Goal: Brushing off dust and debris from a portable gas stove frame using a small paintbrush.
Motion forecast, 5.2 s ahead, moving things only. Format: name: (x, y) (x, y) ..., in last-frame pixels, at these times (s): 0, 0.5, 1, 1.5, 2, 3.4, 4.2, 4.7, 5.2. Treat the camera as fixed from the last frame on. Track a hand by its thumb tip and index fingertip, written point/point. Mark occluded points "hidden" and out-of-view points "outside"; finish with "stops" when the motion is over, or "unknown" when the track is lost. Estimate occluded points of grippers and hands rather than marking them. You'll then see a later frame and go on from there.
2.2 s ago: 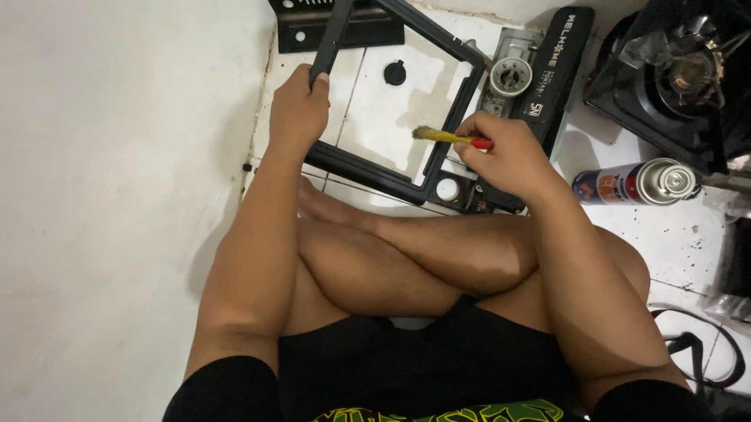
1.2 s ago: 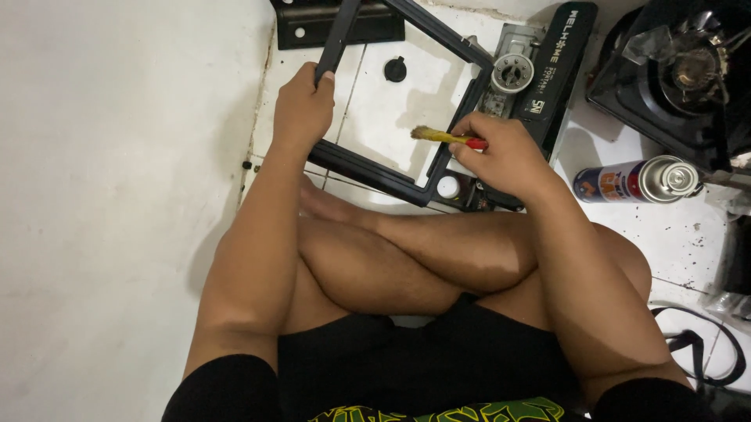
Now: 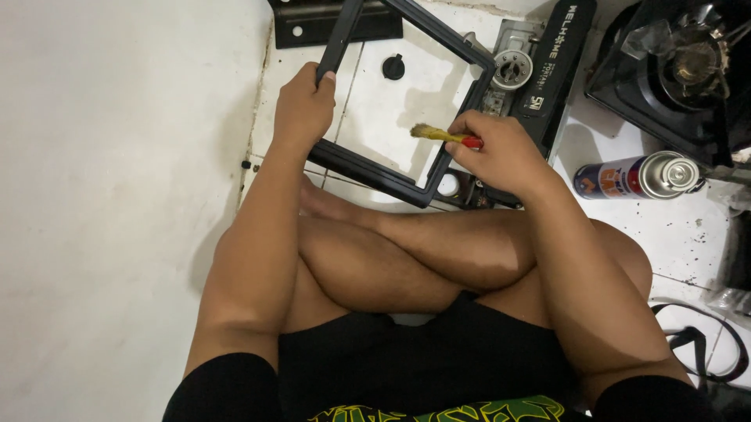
right hand: (456, 149)/(456, 135) (457, 148)/(457, 134) (455, 146)/(455, 136) (449, 156)/(451, 148) (454, 153)/(452, 141) (450, 156)/(450, 141) (446, 156)/(446, 141) stops

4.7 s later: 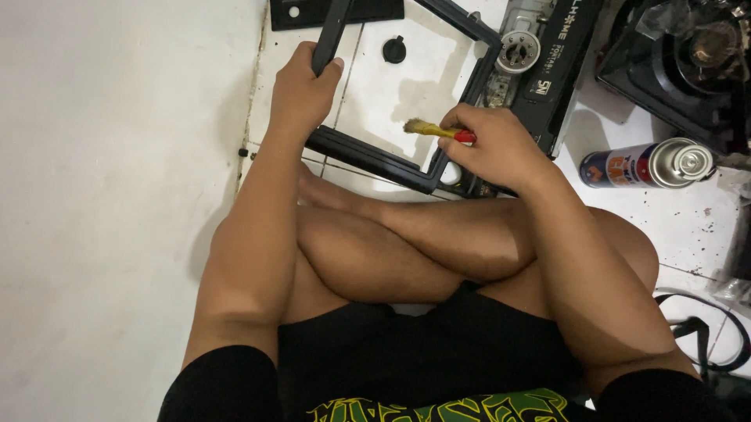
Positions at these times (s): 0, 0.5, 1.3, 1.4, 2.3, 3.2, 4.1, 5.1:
small yellow and red paintbrush: (440, 131) (439, 133) (439, 135) (439, 136) (435, 129) (439, 169) (436, 170) (415, 169)
left hand: (334, 64)/(328, 61) (334, 64)/(329, 60) (338, 65)/(331, 63) (340, 66)/(333, 62) (328, 63)/(332, 60) stops
right hand: (447, 144)/(449, 127) (447, 146)/(449, 129) (445, 149)/(446, 133) (444, 149)/(447, 131) (444, 144)/(443, 128) (449, 179)/(439, 171) (445, 180)/(437, 172) (427, 183)/(421, 168)

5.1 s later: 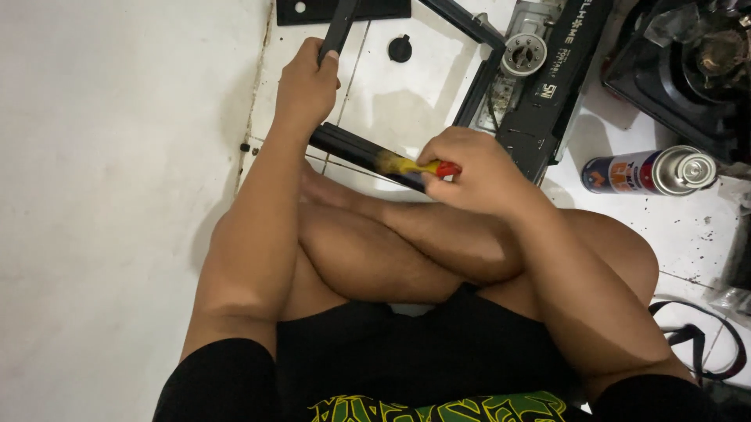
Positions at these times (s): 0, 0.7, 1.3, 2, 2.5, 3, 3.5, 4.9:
small yellow and red paintbrush: (419, 166) (378, 155) (401, 176) (405, 163) (396, 167) (411, 171) (416, 164) (414, 156)
right hand: (431, 181)/(425, 166) (400, 181)/(390, 156) (417, 191)/(407, 178) (425, 183)/(413, 161) (418, 187)/(404, 167) (428, 188)/(418, 173) (431, 181)/(424, 163) (432, 174)/(422, 154)

